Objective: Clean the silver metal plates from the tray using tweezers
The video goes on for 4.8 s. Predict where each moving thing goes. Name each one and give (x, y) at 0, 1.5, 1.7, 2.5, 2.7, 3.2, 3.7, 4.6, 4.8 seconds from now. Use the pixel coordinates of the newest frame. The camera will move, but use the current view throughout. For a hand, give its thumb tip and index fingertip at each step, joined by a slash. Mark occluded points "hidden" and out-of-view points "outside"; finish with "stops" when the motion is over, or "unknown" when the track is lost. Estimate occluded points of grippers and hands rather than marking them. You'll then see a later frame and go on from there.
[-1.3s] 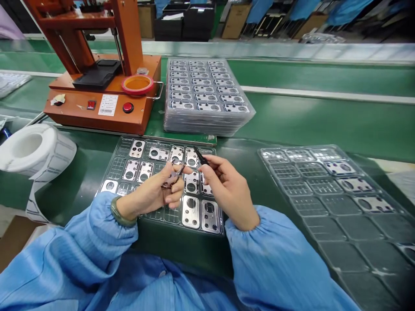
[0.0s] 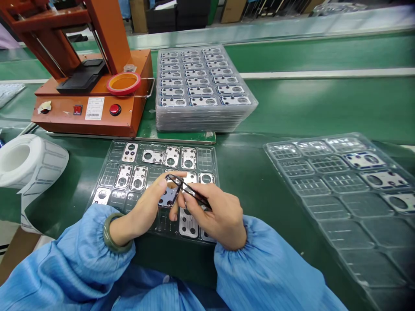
silver metal plate: (171, 192) (169, 186) (165, 186) (167, 183) (168, 183) (169, 185) (169, 187) (163, 182) (165, 183)
black tweezers: (193, 194) (200, 190) (195, 189) (184, 196) (185, 197) (182, 199) (178, 196) (187, 197) (184, 195)
left hand: (164, 179)/(184, 172) (173, 185)/(186, 178) (157, 170)/(183, 175) (163, 171)/(181, 168) (163, 172)/(181, 168) (163, 171)/(182, 170) (155, 166)/(183, 178) (151, 161)/(173, 173) (154, 162)/(175, 175)
right hand: (188, 192)/(186, 190) (192, 191)/(195, 192) (191, 191)/(190, 184) (180, 198)/(176, 189) (180, 198)/(178, 191) (178, 200)/(175, 196) (179, 200)/(184, 205) (182, 198)/(182, 196) (180, 197)/(179, 194)

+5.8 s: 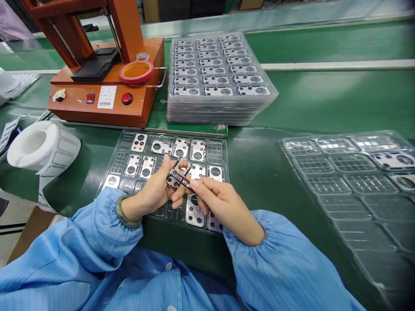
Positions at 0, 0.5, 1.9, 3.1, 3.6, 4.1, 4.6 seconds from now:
black tweezers: (189, 184) (191, 188) (185, 188) (181, 187) (185, 190) stops
left hand: (170, 152)/(189, 166) (173, 156)/(187, 166) (177, 160)/(194, 162) (174, 157)/(191, 155) (174, 157)/(191, 154) (174, 156)/(190, 154) (175, 157)/(192, 157)
right hand: (188, 180)/(201, 204) (182, 189)/(188, 188) (188, 188)/(187, 200) (184, 189)/(186, 205) (180, 195)/(181, 196) (179, 192)/(184, 192) (178, 194)/(183, 196)

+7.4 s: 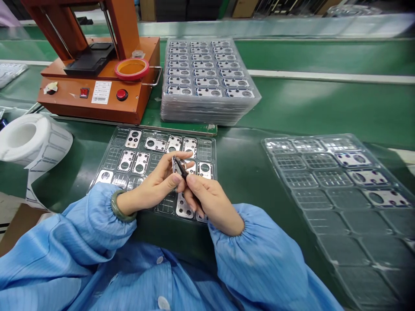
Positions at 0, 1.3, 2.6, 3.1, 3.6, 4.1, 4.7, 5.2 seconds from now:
left hand: (179, 175)/(190, 155) (179, 178)/(187, 157) (176, 176)/(189, 158) (172, 177)/(190, 161) (172, 176)/(192, 163) (171, 167)/(188, 160) (168, 166)/(191, 164) (169, 164)/(190, 164)
right hand: (186, 173)/(180, 193) (182, 177)/(190, 184) (186, 174)/(188, 182) (192, 172)/(186, 187) (192, 171)/(184, 191) (182, 175)/(187, 185) (188, 172)/(180, 186) (183, 176)/(187, 179)

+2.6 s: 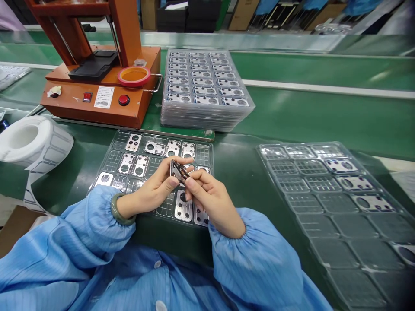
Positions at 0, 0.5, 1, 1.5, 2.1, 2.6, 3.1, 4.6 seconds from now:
silver metal plate: (178, 173) (176, 174) (176, 175) (177, 175) (177, 175) (177, 175) (176, 177) (168, 180)
left hand: (176, 179)/(188, 161) (172, 179)/(189, 164) (172, 179)/(190, 167) (171, 170)/(187, 164) (168, 169)/(189, 168) (169, 167)/(188, 168) (167, 166)/(190, 168) (178, 168)/(182, 169)
right hand: (185, 177)/(187, 185) (190, 175)/(185, 190) (191, 174)/(183, 194) (181, 178)/(186, 188) (187, 175)/(179, 189) (182, 179)/(185, 182) (187, 176)/(187, 180) (185, 176)/(184, 198)

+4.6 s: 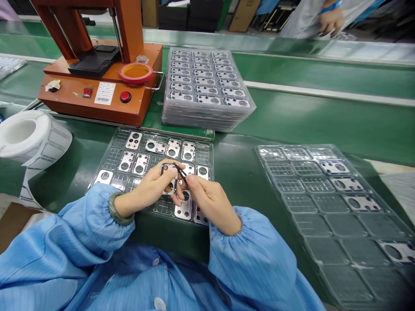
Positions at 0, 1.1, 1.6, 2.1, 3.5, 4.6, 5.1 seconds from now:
right hand: (187, 175)/(184, 197) (180, 181)/(184, 185) (184, 178)/(184, 192) (183, 178)/(183, 195) (185, 177)/(182, 191) (181, 180)/(179, 192) (180, 179)/(182, 184)

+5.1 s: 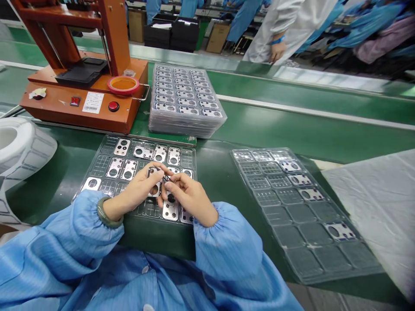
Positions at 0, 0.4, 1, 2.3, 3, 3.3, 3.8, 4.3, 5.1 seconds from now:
black tweezers: (167, 180) (173, 186) (170, 180) (174, 184) (171, 184) (172, 182) (170, 184) (168, 184) (167, 184)
left hand: (165, 170)/(168, 169) (170, 170)/(165, 172) (169, 168)/(165, 171) (169, 168)/(165, 174) (170, 169)/(166, 176) stops
right hand: (166, 181)/(169, 186) (171, 176)/(171, 193) (169, 179)/(172, 188) (167, 184)/(169, 183) (170, 179)/(176, 199) (166, 184)/(171, 188) (167, 185)/(172, 191) (169, 181)/(169, 192) (169, 181)/(171, 194)

